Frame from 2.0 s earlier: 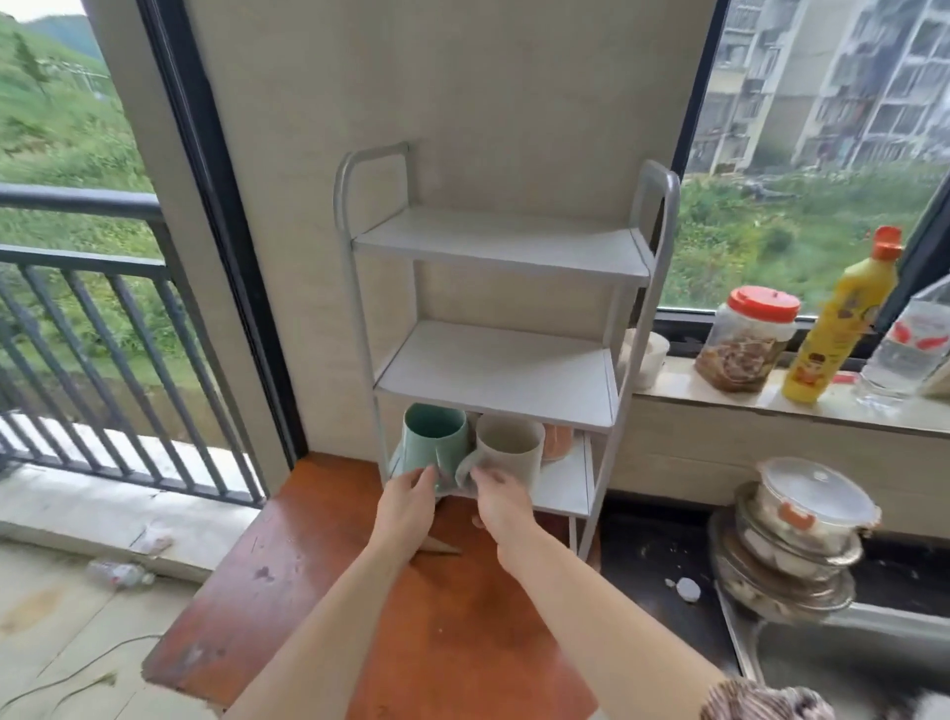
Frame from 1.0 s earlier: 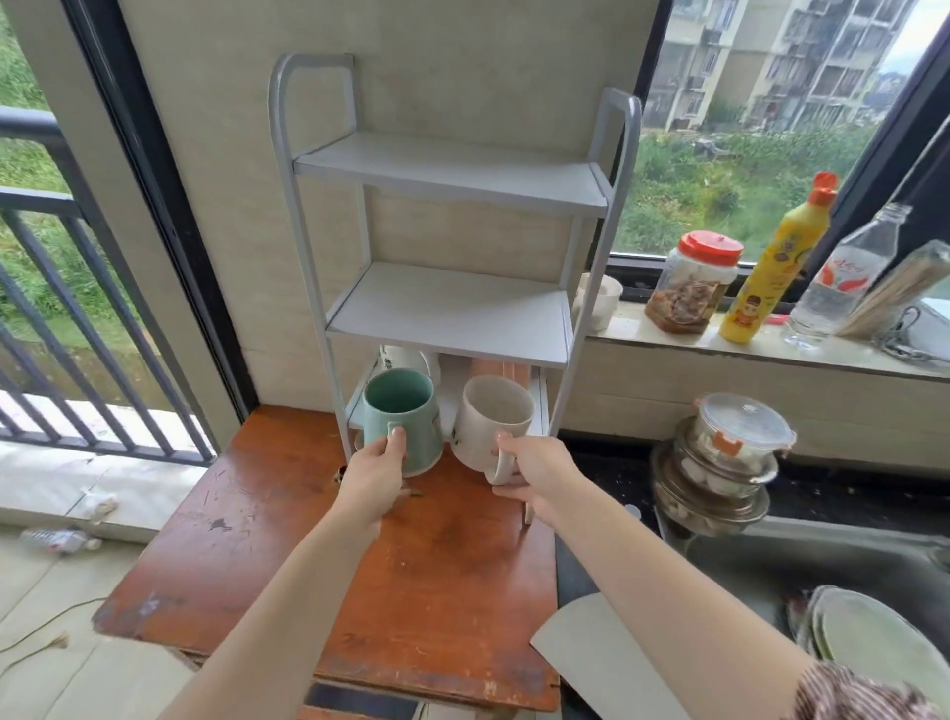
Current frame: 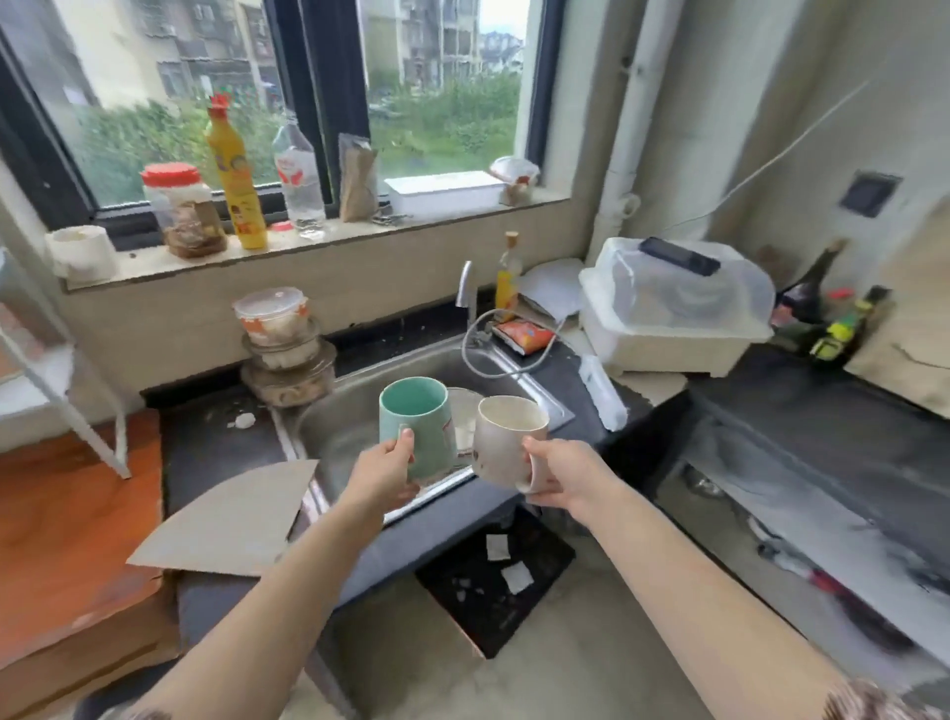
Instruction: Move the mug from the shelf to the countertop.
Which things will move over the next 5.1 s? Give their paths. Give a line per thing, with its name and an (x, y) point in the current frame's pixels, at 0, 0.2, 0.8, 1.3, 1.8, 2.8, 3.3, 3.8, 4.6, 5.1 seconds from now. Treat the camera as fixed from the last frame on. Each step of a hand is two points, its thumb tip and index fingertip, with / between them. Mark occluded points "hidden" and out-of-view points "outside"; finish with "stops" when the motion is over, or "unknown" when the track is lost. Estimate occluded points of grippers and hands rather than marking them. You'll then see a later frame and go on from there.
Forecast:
mint green mug: (417, 426) (554, 418) (860, 440) outside outside outside stops
white mug with small print: (509, 441) (635, 450) outside outside outside outside outside outside stops
left hand: (407, 428)/(417, 448) (546, 415)/(551, 439) (864, 427)/(853, 445) outside outside outside outside (916, 466)/(899, 471) (449, 507)/(434, 513) (106, 482)/(92, 486)
right hand: (519, 443)/(520, 453) (652, 451)/(649, 464) outside outside outside outside outside outside (533, 495)/(520, 458) (217, 460)/(211, 422)

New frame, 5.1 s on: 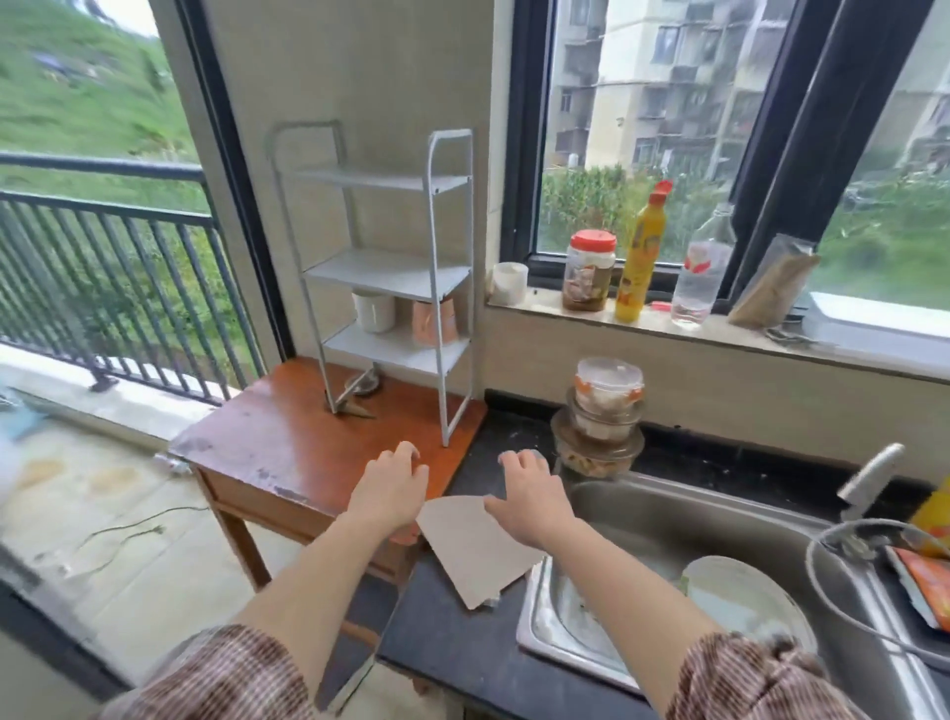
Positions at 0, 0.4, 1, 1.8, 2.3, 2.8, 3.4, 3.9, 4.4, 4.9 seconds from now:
white ceramic mug: (374, 310) (374, 310) (356, 311) (336, 317) (391, 415) outside hidden hidden hidden hidden
salmon pink mug: (433, 322) (433, 322) (417, 330) (394, 340) (471, 463) outside hidden hidden hidden hidden
left hand: (421, 460)/(415, 454) (361, 375)/(360, 376) (379, 316)/(383, 321) (333, 325)/(344, 336) (388, 420)/(399, 439) outside unknown
right hand: (487, 493)/(502, 457) (398, 393)/(417, 372) (411, 328)/(420, 323) (397, 337)/(387, 359) (472, 468)/(465, 504) outside unknown

